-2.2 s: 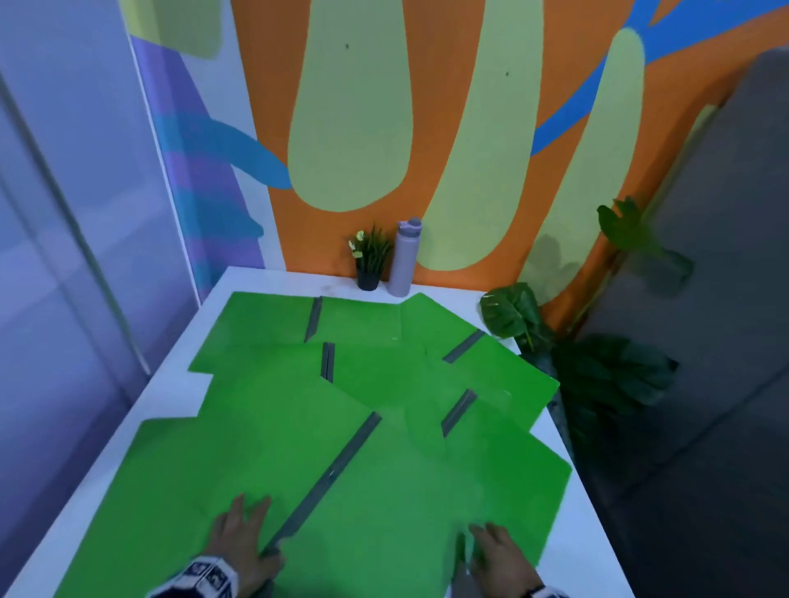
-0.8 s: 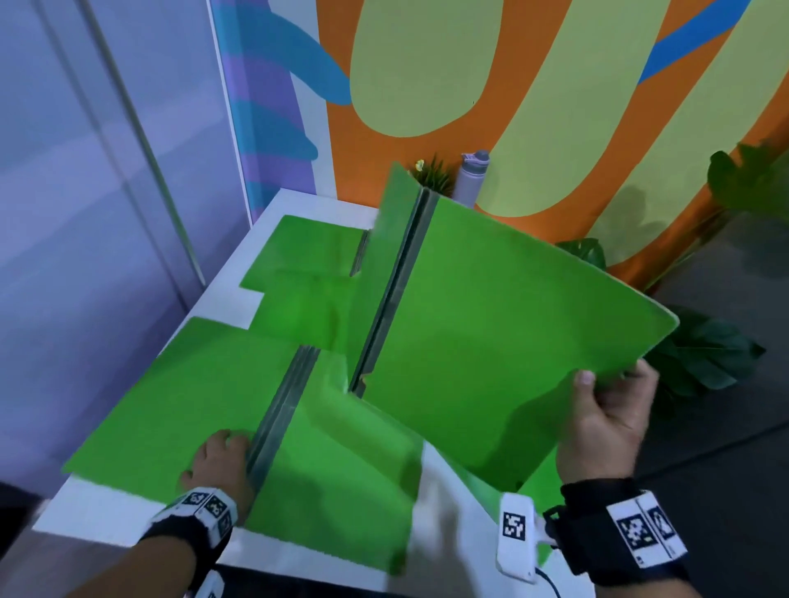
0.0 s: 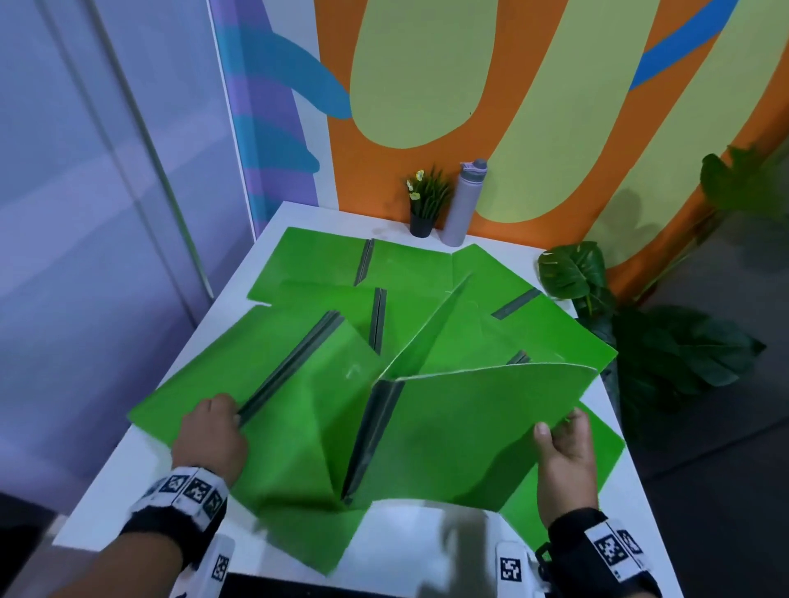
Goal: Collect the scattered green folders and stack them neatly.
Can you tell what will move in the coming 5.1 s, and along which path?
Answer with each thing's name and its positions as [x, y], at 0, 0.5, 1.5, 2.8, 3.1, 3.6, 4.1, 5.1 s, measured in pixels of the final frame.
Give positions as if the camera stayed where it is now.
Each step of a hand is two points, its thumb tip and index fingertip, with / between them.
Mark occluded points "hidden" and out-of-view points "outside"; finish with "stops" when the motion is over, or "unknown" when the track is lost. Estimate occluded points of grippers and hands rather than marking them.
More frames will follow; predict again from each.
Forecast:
green folder with grey spine: [444, 422] [458, 389] [342, 407] [458, 473] [478, 492] [465, 479] [452, 410] [354, 472]
green folder with grey spine: [277, 395] [315, 330] hidden hidden hidden hidden hidden hidden
green folder with grey spine: [377, 321] [377, 321] [377, 321] [314, 417] [288, 444] [248, 437] [341, 344] hidden
green folder with grey spine: [592, 450] [592, 450] [592, 450] [592, 450] [592, 450] [592, 450] [592, 450] [509, 453]
left hand: [226, 419]/[228, 424] [253, 378]/[273, 352] [275, 427]/[277, 399] [351, 431]/[331, 423] [318, 455]/[253, 444] [246, 463]/[247, 428] [291, 384]/[320, 341] [288, 477]/[279, 447]
right hand: [536, 426]/[548, 408] [543, 391]/[551, 407] [443, 412]/[430, 391] [514, 471]/[526, 446] [536, 481]/[549, 456] [522, 455]/[535, 434] [505, 421]/[503, 418] [485, 508]/[518, 474]

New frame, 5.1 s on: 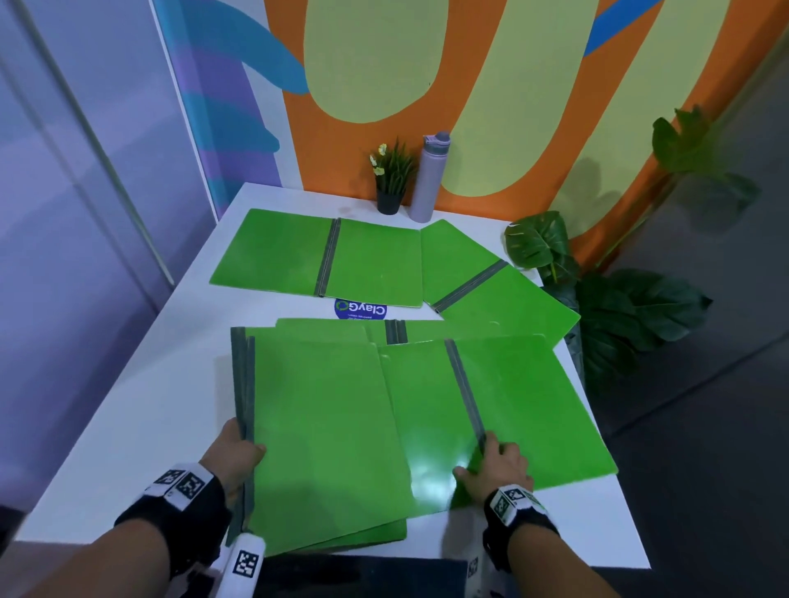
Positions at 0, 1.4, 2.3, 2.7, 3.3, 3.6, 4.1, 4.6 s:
green folder with grey spine: [475, 413] [369, 411] [437, 424] [419, 441] [416, 365] [360, 360] [299, 338] [294, 332]
green folder with grey spine: [478, 289] [478, 289] [478, 289] [478, 289] [478, 289] [478, 289] [478, 289] [393, 254]
green folder with grey spine: [394, 330] [394, 330] [265, 418] [250, 420] [318, 329] hidden hidden hidden
left hand: [259, 454]/[250, 427] [312, 416]/[306, 390] [266, 438]/[245, 420] [256, 437]/[253, 431] [289, 345]/[295, 349] [307, 357]/[294, 348] [251, 355]/[237, 350] [245, 353]/[232, 348]
right hand: [455, 468]/[486, 434] [434, 406]/[461, 376] [498, 419]/[509, 409] [476, 425]/[497, 412] [468, 384]/[483, 379] [423, 361]/[430, 342] [427, 332]/[431, 317] [398, 321]/[404, 306]

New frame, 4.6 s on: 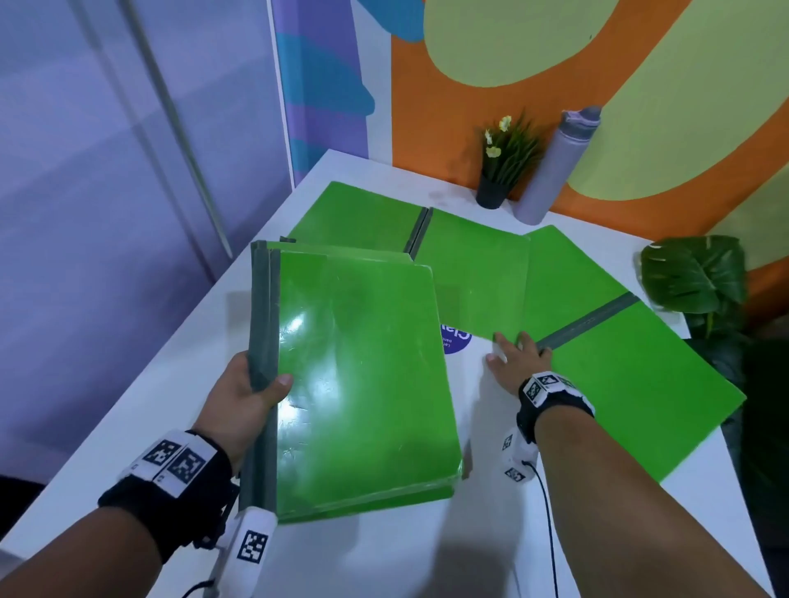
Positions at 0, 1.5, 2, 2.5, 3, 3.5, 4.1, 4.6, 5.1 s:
green folder with grey spine: [357, 380] [479, 540] [489, 524] [466, 559] hidden hidden hidden hidden hidden
green folder with grey spine: [417, 237] [283, 453] [283, 416] [413, 350] [415, 479] [360, 465] [365, 486] [390, 463] hidden
green folder with grey spine: [589, 325] [734, 597] [734, 597] [734, 597] [734, 597] [615, 526] [613, 533] [624, 459] [426, 532]
left hand: [290, 373]/[276, 361] [324, 489]/[297, 476] [295, 432]/[285, 436] [274, 368]/[269, 313] [346, 499]/[315, 446] [300, 473]/[277, 448] [318, 513]/[275, 478] [351, 505]/[303, 486] [346, 429]/[352, 458]
right hand: [485, 353]/[495, 333] [586, 576]/[610, 546] [591, 563]/[615, 534] [578, 536]/[586, 513] [528, 504]/[545, 469] [562, 582]/[542, 492] [605, 587]/[608, 561] [749, 475]/[738, 449] [407, 594]/[398, 585]

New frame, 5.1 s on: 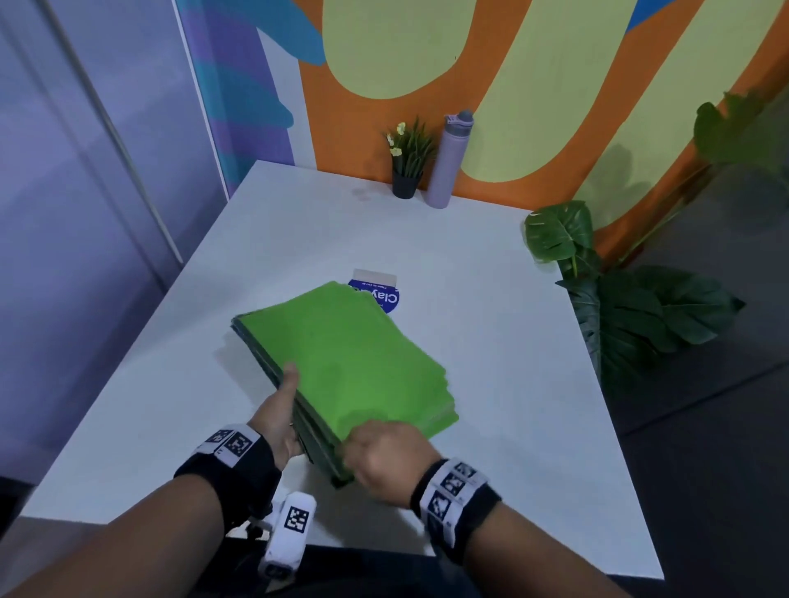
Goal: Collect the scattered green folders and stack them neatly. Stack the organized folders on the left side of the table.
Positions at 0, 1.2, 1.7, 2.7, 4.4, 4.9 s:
green folder with grey spine: [348, 366] [394, 374] [387, 375] [365, 367] [288, 315] [289, 270]
left hand: [302, 365]/[312, 395] [320, 401]/[314, 343] [327, 351]/[307, 311] [325, 330]/[301, 308] [259, 364]/[257, 356] unknown
right hand: [361, 461]/[354, 459] [458, 390]/[463, 336] [463, 360]/[474, 319] [398, 306]/[417, 307] [404, 375]/[402, 368] [389, 408]/[379, 377]

